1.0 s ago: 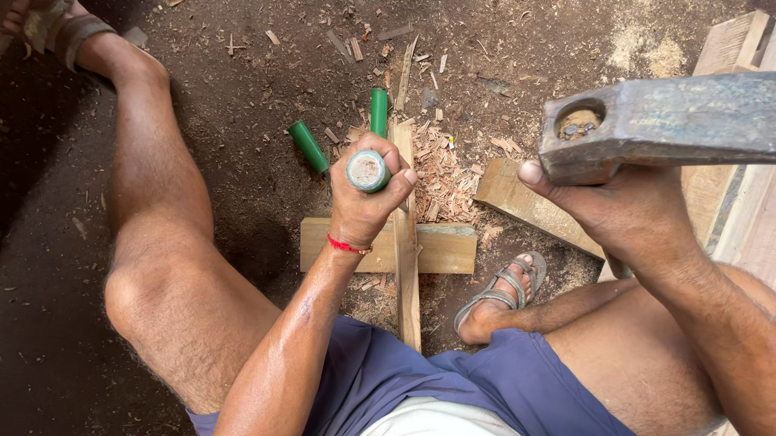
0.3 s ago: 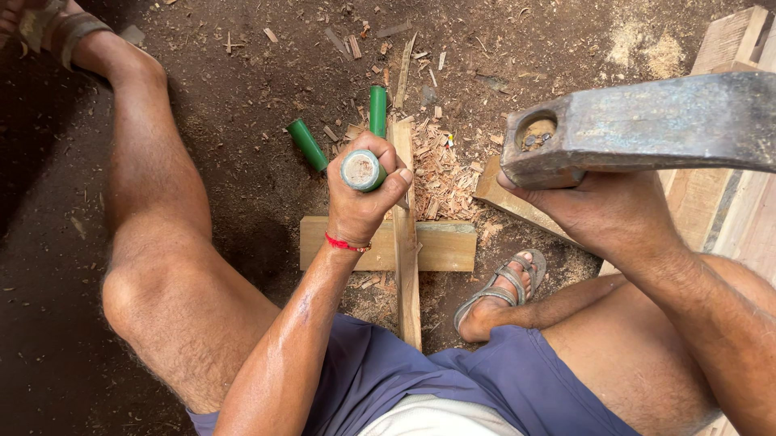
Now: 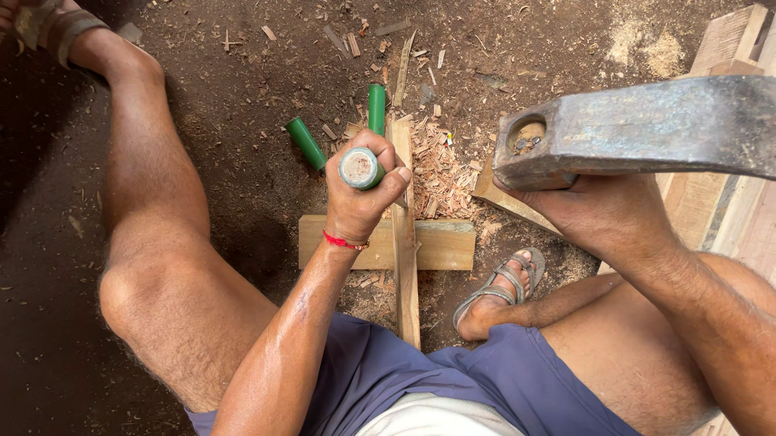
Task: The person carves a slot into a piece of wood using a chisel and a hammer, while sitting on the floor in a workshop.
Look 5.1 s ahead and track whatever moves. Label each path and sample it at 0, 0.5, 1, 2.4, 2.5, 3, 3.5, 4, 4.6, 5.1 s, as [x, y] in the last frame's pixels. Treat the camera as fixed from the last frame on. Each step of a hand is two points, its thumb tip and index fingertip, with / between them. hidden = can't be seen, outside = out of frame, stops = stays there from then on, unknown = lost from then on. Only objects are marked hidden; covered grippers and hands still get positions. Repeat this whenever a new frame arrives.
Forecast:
green-handled chisel with a worn metal-ringed end: [361, 171] [384, 182] [385, 190] [439, 192] [417, 168] [356, 172] [355, 180] hidden hidden [395, 159]
steel adze hammer with a long dark handle: [603, 143] [582, 184] [543, 199] [646, 177] [688, 136] [680, 121] [647, 120] [551, 190] [561, 187] [712, 137]
left hand: [408, 172]/[391, 172] [419, 182]/[407, 178] [437, 196]/[425, 176] [472, 189]/[462, 169] [453, 193]/[445, 149] [375, 183]/[361, 154] [379, 192]/[366, 173] [425, 198]/[408, 164] [427, 205]/[424, 183] [435, 186]/[434, 174]
right hand: [513, 191]/[523, 160] [480, 186]/[481, 157] [442, 281]/[461, 182] [541, 165]/[562, 143] [555, 158]/[588, 131] [598, 114]/[622, 131] [553, 126]/[575, 110] [449, 179]/[460, 173] [469, 162]/[482, 175] [579, 138]/[616, 92]

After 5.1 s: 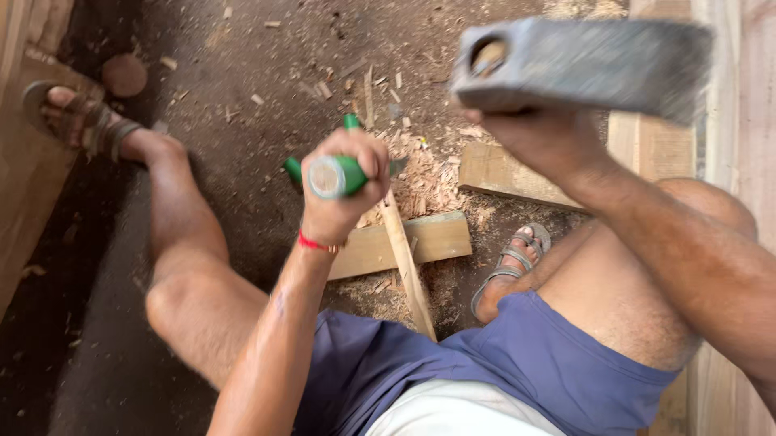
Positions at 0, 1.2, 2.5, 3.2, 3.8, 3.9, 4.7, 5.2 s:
green-handled chisel with a worn metal-ringed end: [346, 174] [402, 165] [400, 177] [401, 189] [380, 196] [351, 149] [360, 133] [368, 104]
steel adze hammer with a long dark handle: [558, 85] [568, 69] [507, 177] [498, 185] [535, 159] [539, 168] [549, 179] [465, 175]
left hand: [386, 187]/[375, 177] [414, 188]/[418, 167] [422, 200]/[421, 183] [418, 205]/[420, 183] [397, 181]/[388, 177] [378, 141]/[366, 140] [372, 120]/[353, 116] [385, 110]/[376, 92]
right hand: [466, 117]/[479, 78] [496, 87]/[515, 96] [443, 174]/[450, 168] [438, 184]/[444, 166] [491, 163]/[489, 156] [495, 195]/[489, 174] [521, 180]/[478, 160] [471, 182]/[476, 143]

